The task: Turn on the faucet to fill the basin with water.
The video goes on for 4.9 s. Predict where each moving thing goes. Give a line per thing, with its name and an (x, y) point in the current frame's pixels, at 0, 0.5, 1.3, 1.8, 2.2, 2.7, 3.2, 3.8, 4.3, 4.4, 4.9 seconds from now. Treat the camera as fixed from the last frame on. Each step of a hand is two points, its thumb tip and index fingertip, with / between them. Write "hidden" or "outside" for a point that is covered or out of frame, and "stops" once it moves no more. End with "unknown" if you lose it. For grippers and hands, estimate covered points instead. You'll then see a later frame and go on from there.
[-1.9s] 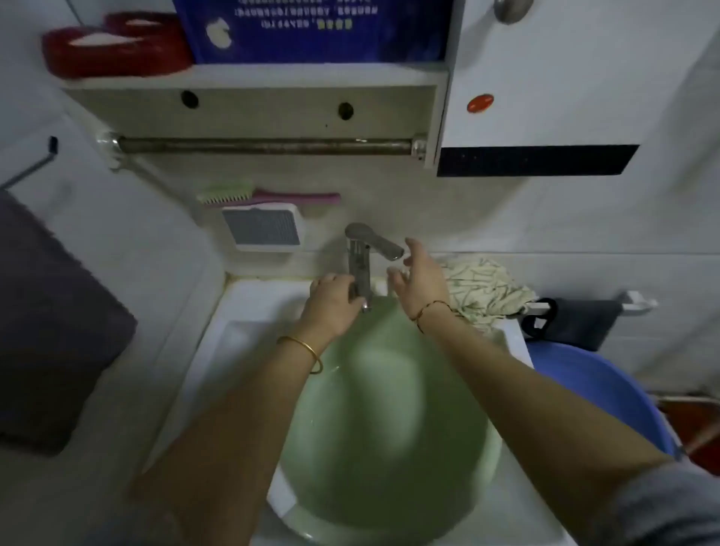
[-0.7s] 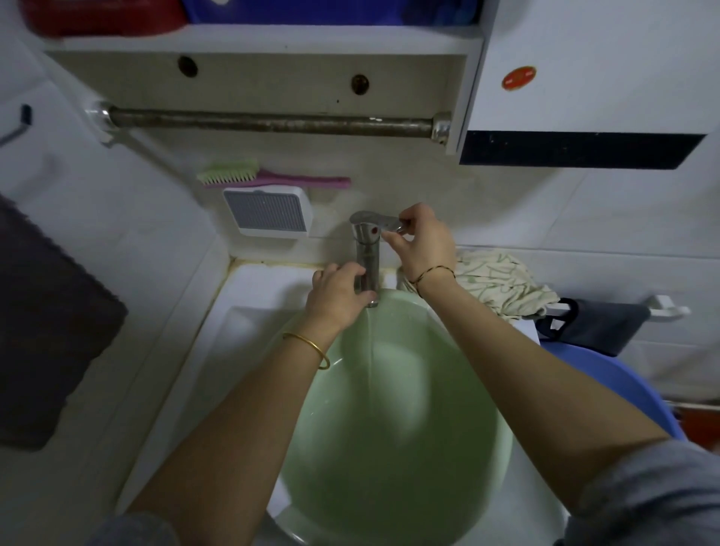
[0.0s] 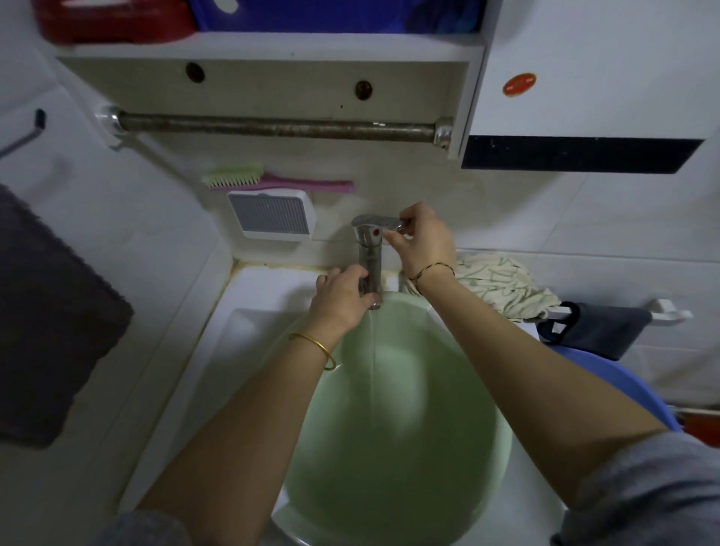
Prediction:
green plastic basin: (390, 421) (381, 419) (376, 417) (378, 418) stops
left hand: (375, 294)/(365, 274) (376, 295)/(364, 273) (309, 365)/(293, 335) (310, 385)/(281, 345) (318, 389)/(285, 341) stops
right hand: (382, 227)/(400, 215) (386, 235)/(411, 210) (435, 342)/(437, 315) (438, 353)/(443, 322) (436, 359)/(442, 326) (424, 359)/(434, 313) (425, 356)/(438, 310) stops

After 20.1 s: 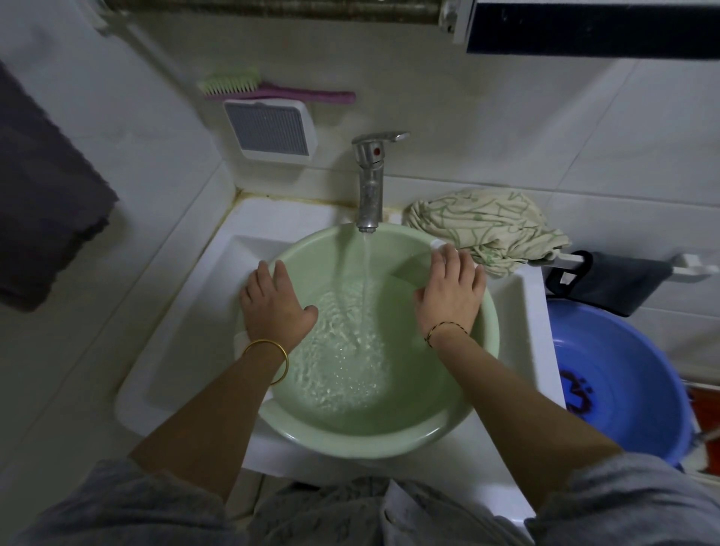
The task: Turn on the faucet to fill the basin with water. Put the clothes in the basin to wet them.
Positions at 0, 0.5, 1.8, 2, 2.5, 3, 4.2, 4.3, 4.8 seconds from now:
chrome faucet lever: (380, 137) (380, 137) (380, 137) (380, 137) (380, 137) (380, 137) (388, 152) stops
cream garment with green pattern: (485, 226) (485, 226) (485, 226) (485, 226) (485, 226) (485, 226) (485, 230) (487, 223) (435, 166)
left hand: (308, 310)/(276, 264) (308, 309)/(276, 263) (308, 310)/(275, 264) (308, 310)/(275, 264) (308, 309)/(276, 263) (316, 263)/(287, 219) (392, 193)/(408, 136) (389, 199)/(407, 143) (393, 187)/(363, 102)
right hand: (420, 287)/(441, 247) (419, 287)/(442, 246) (420, 287)/(442, 245) (420, 287)/(442, 245) (421, 287)/(441, 246) (432, 280)/(441, 247) (500, 225)/(488, 219) (509, 215)/(503, 204) (457, 143)/(458, 94)

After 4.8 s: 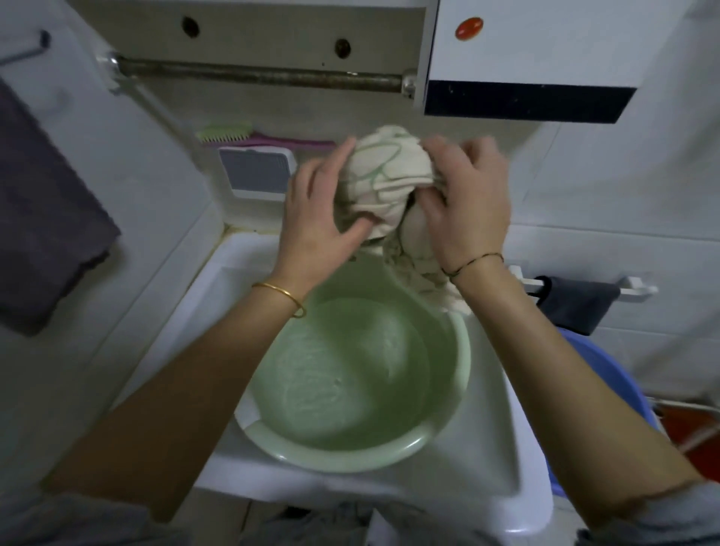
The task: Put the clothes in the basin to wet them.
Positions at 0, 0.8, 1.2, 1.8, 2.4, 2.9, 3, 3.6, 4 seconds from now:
cream garment with green pattern: (399, 203) (350, 359) (343, 368) (340, 358) (343, 358) (327, 355) stops
left hand: (369, 220)/(342, 152) (338, 350)/(337, 307) (343, 396)/(339, 338) (348, 392)/(347, 322) (338, 387)/(348, 335) (312, 314)/(328, 284) (316, 278)/(319, 254) outside outside
right hand: (420, 184)/(418, 147) (365, 342)/(357, 314) (349, 398)/(349, 337) (353, 394)/(364, 333) (356, 399)/(363, 350) (349, 334)/(349, 326) (342, 320)/(336, 303) (285, 180)/(283, 174) (284, 190)/(284, 180)

